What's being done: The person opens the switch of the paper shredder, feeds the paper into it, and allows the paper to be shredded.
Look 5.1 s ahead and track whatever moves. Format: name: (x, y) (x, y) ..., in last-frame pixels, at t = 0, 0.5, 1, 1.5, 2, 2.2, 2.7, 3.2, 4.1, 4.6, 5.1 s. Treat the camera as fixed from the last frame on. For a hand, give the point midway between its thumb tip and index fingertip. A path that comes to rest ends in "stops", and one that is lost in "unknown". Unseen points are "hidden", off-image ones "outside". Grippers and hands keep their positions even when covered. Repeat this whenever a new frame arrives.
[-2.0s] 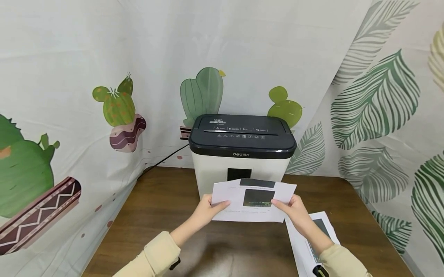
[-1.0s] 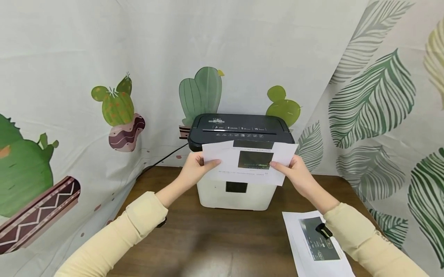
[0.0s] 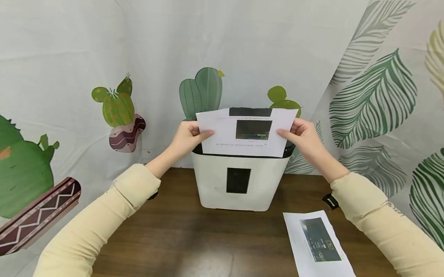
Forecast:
white paper sheet with small dark picture and dark strip: (246, 132) (244, 117) (242, 112) (241, 115) (243, 117) (241, 119) (241, 121) (242, 124) (239, 131) hidden hidden
left hand: (216, 131) (212, 112) (213, 108) (213, 112) (215, 114) (214, 112) (215, 115) (216, 122) (217, 120) (217, 124) (215, 125)
right hand: (279, 127) (279, 113) (277, 109) (276, 115) (276, 118) (276, 120) (275, 119) (275, 126) (270, 127) (272, 129) (279, 132)

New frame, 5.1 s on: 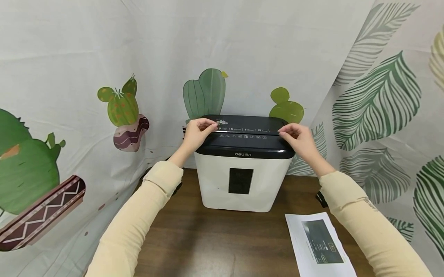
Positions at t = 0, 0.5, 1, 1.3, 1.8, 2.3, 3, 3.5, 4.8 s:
white paper sheet with one large dark picture: (319, 245) (319, 245) (319, 245) (319, 245) (319, 245) (319, 245) (319, 245) (319, 244) (314, 234)
left hand: (218, 125) (219, 133) (231, 151) (248, 174) (271, 197) (284, 223) (296, 240) (293, 238) (282, 219)
right hand: (282, 133) (289, 138) (300, 150) (304, 162) (312, 183) (323, 201) (343, 224) (337, 231) (320, 215)

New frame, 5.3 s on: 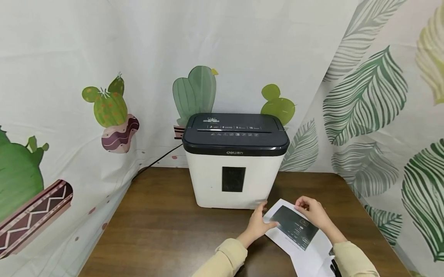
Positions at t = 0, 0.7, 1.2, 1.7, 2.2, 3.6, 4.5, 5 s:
white paper sheet with one large dark picture: (297, 231) (290, 233) (282, 234) (275, 232) (264, 229) (247, 221) (242, 213) (240, 209)
left hand: (275, 213) (272, 225) (266, 227) (258, 225) (246, 223) (232, 223) (226, 210) (220, 204)
right hand: (298, 208) (286, 211) (281, 213) (291, 213) (295, 214) (268, 219) (265, 208) (266, 204)

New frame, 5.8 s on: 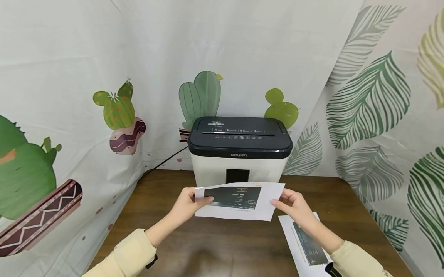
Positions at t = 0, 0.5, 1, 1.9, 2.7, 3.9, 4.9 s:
white paper sheet with one large dark picture: (239, 201) (240, 189) (242, 174) (244, 135) (243, 117) (241, 124) (240, 127)
left hand: (215, 199) (211, 189) (211, 175) (210, 136) (214, 113) (216, 120) (215, 127)
right hand: (273, 199) (278, 188) (281, 173) (284, 133) (279, 114) (273, 124) (274, 124)

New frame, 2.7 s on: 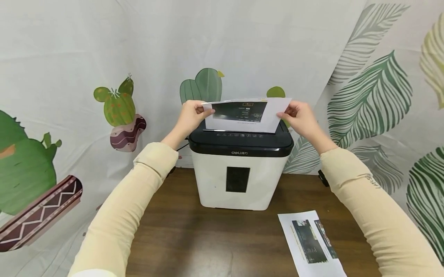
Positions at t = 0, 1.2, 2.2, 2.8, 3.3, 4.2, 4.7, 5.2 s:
white paper sheet with one large dark picture: (245, 115) (243, 122) (242, 126) (241, 131) hidden hidden hidden hidden
left hand: (215, 111) (217, 118) (216, 125) (218, 124) (217, 125) (216, 132) (227, 144) (248, 172)
right hand: (280, 113) (275, 122) (275, 122) (272, 126) (272, 129) (284, 137) (303, 149) (309, 175)

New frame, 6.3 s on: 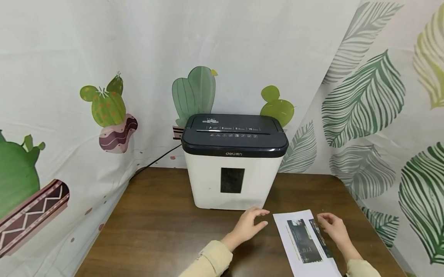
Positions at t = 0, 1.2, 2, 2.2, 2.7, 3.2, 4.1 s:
white paper sheet with large dark picture and picture strip: (307, 244) (304, 244) (303, 246) (298, 247) (292, 245) (284, 239) (266, 225)
left hand: (271, 219) (277, 234) (271, 222) (274, 226) (273, 234) (264, 227) (250, 217)
right hand: (321, 217) (319, 236) (311, 229) (306, 228) (297, 225) (294, 223) (291, 222)

